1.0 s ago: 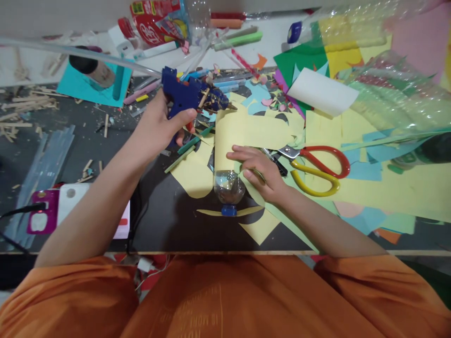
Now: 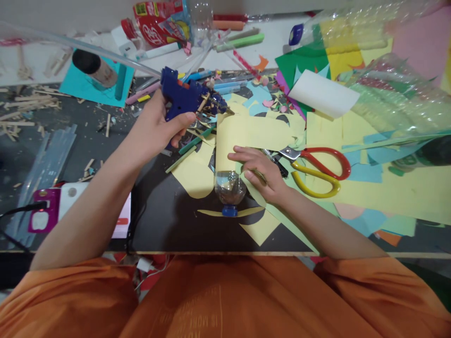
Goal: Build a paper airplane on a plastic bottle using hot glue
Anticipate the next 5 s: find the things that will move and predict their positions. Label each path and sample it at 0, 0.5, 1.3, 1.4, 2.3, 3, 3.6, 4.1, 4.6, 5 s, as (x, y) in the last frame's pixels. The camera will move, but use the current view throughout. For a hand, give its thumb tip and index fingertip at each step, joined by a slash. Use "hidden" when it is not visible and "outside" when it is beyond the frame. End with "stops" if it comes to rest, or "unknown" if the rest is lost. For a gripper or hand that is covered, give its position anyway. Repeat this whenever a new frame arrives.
blue hot glue gun: (184, 97) (180, 98) (142, 124) (142, 126) stops
light green paper tail piece: (259, 176) (259, 177) (259, 177) (259, 177) (264, 172) (247, 76) (215, 112) (215, 115) stops
left hand: (205, 115)/(184, 108) (198, 118)/(180, 108) (140, 137)/(137, 135) (134, 137)/(134, 135) (225, 161)/(229, 149) (227, 167)/(231, 151) stops
right hand: (245, 174)/(239, 178) (244, 175)/(240, 179) (243, 175)/(239, 180) (243, 175)/(239, 180) (247, 171)/(244, 180) (241, 84)/(257, 102) (223, 110)/(230, 120) (216, 113)/(229, 120) (218, 113)/(228, 124) (219, 116)/(225, 125)

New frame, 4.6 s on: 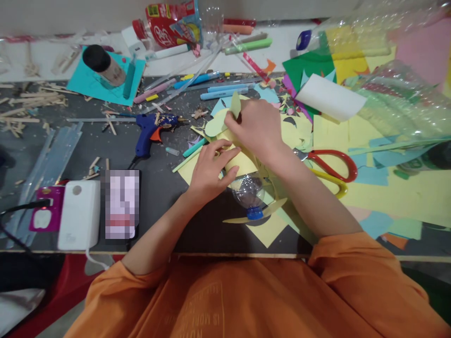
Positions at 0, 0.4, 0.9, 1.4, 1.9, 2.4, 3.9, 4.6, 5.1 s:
light green paper tail piece: (227, 116) (227, 116) (230, 116) (234, 113) (233, 112) (239, 108) stops
left hand: (236, 166)/(239, 151) (235, 165)/(239, 151) (236, 166)/(239, 152) (236, 166)/(239, 147) (233, 152)/(221, 129) (237, 149)/(229, 120) (236, 148)/(235, 123) stops
right hand: (227, 113)/(237, 124) (228, 116)/(235, 125) (228, 112)/(252, 122) (261, 129)/(265, 104) (238, 156)/(234, 121) (237, 153)/(227, 120) (236, 151)/(235, 105) (237, 151)/(244, 102) (237, 151)/(238, 106)

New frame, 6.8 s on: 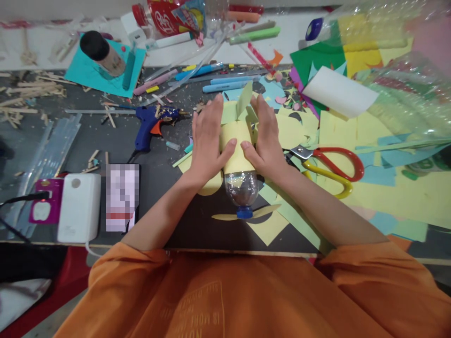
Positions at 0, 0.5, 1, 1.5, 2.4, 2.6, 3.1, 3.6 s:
left hand: (236, 144)/(223, 97) (237, 144)/(228, 95) (237, 143)/(230, 98) (236, 147)/(221, 99) (237, 144)/(232, 101) (236, 145)/(227, 102) (236, 147)/(230, 105) (235, 144)/(239, 111)
right hand: (240, 145)/(255, 96) (240, 146)/(254, 95) (237, 147)/(249, 95) (239, 148)/(261, 95) (238, 148)/(244, 100) (239, 148)/(250, 99) (239, 148)/(250, 102) (241, 148)/(255, 103)

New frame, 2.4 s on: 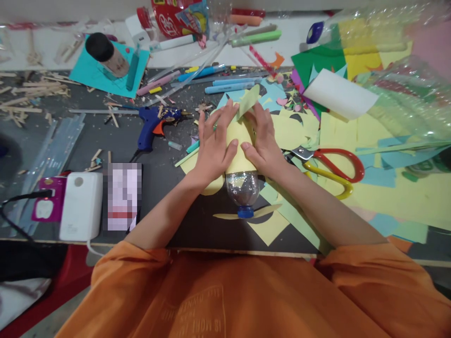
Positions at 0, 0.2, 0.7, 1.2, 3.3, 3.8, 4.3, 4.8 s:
light green paper tail piece: (245, 103) (240, 106) (236, 108) (238, 107) (236, 109) (242, 104) (238, 109) (234, 106)
left hand: (238, 144)/(234, 102) (238, 146)/(229, 103) (237, 148)/(232, 106) (236, 145)/(240, 112) (236, 148)/(234, 116) (237, 147)/(239, 115) (238, 146)/(238, 113) (236, 147)/(235, 114)
right hand: (239, 148)/(246, 101) (241, 148)/(251, 100) (241, 148)/(252, 103) (243, 148)/(256, 105) (261, 135)/(241, 112) (245, 137)/(233, 113) (245, 137)/(238, 110) (242, 137)/(234, 109)

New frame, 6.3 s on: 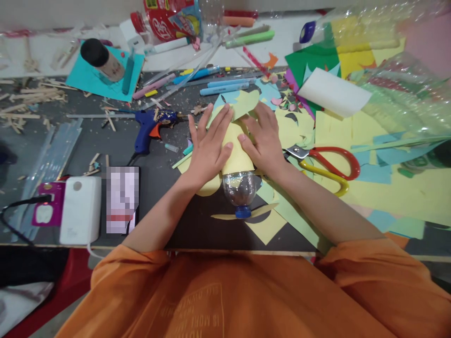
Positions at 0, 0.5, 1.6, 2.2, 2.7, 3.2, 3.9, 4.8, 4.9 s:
blue hot glue gun: (147, 121) (147, 121) (141, 114) (146, 120) (146, 120) (146, 120) (145, 121) (177, 139) (186, 147)
yellow paper wing: (209, 187) (209, 187) (209, 187) (209, 187) (216, 132) (277, 135) (289, 131) (285, 136) (284, 135)
yellow paper wing: (286, 130) (286, 130) (286, 130) (271, 139) (265, 156) (267, 162) (264, 169) (263, 174) (263, 174)
left hand: (233, 145)/(235, 112) (232, 146)/(224, 108) (148, 136)/(140, 124) (179, 162)/(181, 157) (186, 130)/(174, 127) (257, 145)/(263, 141) (157, 142)/(140, 140) (207, 155)/(196, 146) (210, 165)/(203, 156)
right hand: (236, 138)/(230, 118) (238, 138)/(244, 106) (244, 186)/(238, 152) (276, 146)/(265, 141) (267, 144)/(259, 155) (300, 160)/(261, 160) (272, 138)/(274, 153) (272, 147)/(266, 166) (270, 148)/(264, 165)

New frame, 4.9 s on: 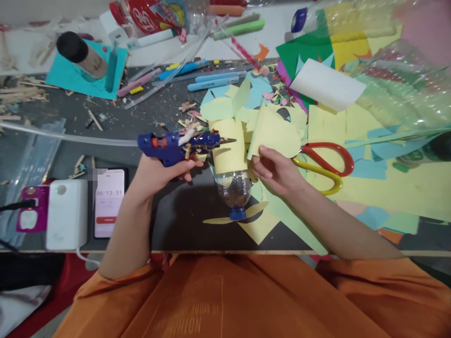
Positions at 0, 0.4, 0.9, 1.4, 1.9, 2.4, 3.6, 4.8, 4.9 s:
blue hot glue gun: (171, 147) (184, 153) (187, 155) (188, 156) (188, 156) (186, 156) (182, 156) (176, 152) (174, 151)
yellow paper wing: (274, 132) (274, 132) (273, 133) (272, 134) (272, 134) (271, 137) (265, 145) stops
left hand: (197, 166)/(190, 157) (205, 174)/(196, 170) (207, 170)/(194, 172) (205, 170)/(192, 172) (205, 170)/(193, 173) (203, 170)/(190, 172) (200, 168)/(187, 172) (195, 164)/(184, 169) (194, 163)/(183, 168)
right hand: (257, 147)/(253, 165) (255, 147)/(251, 164) (254, 147)/(250, 163) (254, 147)/(250, 163) (252, 150)/(249, 166) (250, 154)/(248, 171) (246, 163)/(260, 181) (247, 169)/(264, 182) (247, 170)/(263, 182)

